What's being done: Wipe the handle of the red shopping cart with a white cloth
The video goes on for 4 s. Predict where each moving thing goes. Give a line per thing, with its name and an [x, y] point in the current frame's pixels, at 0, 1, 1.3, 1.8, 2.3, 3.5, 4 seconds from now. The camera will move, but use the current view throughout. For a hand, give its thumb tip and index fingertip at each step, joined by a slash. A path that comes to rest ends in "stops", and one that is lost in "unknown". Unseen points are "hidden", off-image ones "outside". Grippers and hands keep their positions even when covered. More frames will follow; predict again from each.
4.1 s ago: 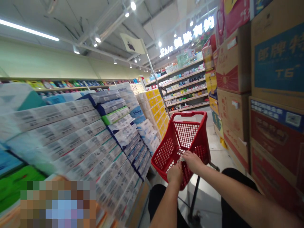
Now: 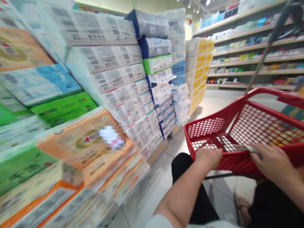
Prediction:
white cloth: hidden [245, 149] [244, 150] [235, 150] [238, 152] [244, 150] [242, 156]
red shopping cart: [247, 136] [248, 139] [248, 138] [251, 136] [249, 137] [253, 138] [250, 138]
left hand: [222, 153]/[217, 154] [221, 149]/[214, 152] [220, 148]/[214, 151] [228, 156]/[230, 144] [231, 155]/[229, 148] [235, 148]/[240, 142] [234, 153]/[237, 148]

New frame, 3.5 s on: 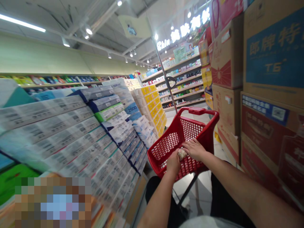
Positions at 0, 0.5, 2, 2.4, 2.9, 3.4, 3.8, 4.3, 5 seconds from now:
white cloth: [182, 154] [183, 158] [182, 159] [182, 160] [174, 159] [175, 161] [173, 160] [176, 157] [176, 155]
left hand: [177, 155]/[179, 149] [178, 159]/[179, 154] [176, 161]/[177, 151] [175, 162]/[178, 152] [169, 163]/[171, 153] [167, 165]/[170, 155] [167, 165]/[169, 154] [173, 161]/[173, 153] [175, 158]/[175, 151]

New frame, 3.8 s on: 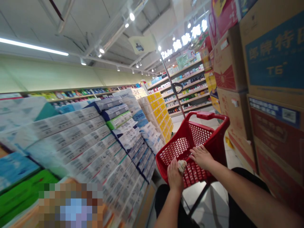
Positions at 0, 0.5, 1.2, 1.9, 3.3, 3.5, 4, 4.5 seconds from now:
left hand: [176, 171]/[177, 160] [181, 167]/[181, 159] [183, 164]/[183, 157] [178, 166]/[179, 157] [180, 166]/[180, 161] [181, 167]/[183, 160] [179, 168]/[180, 161] [180, 169]/[182, 161]

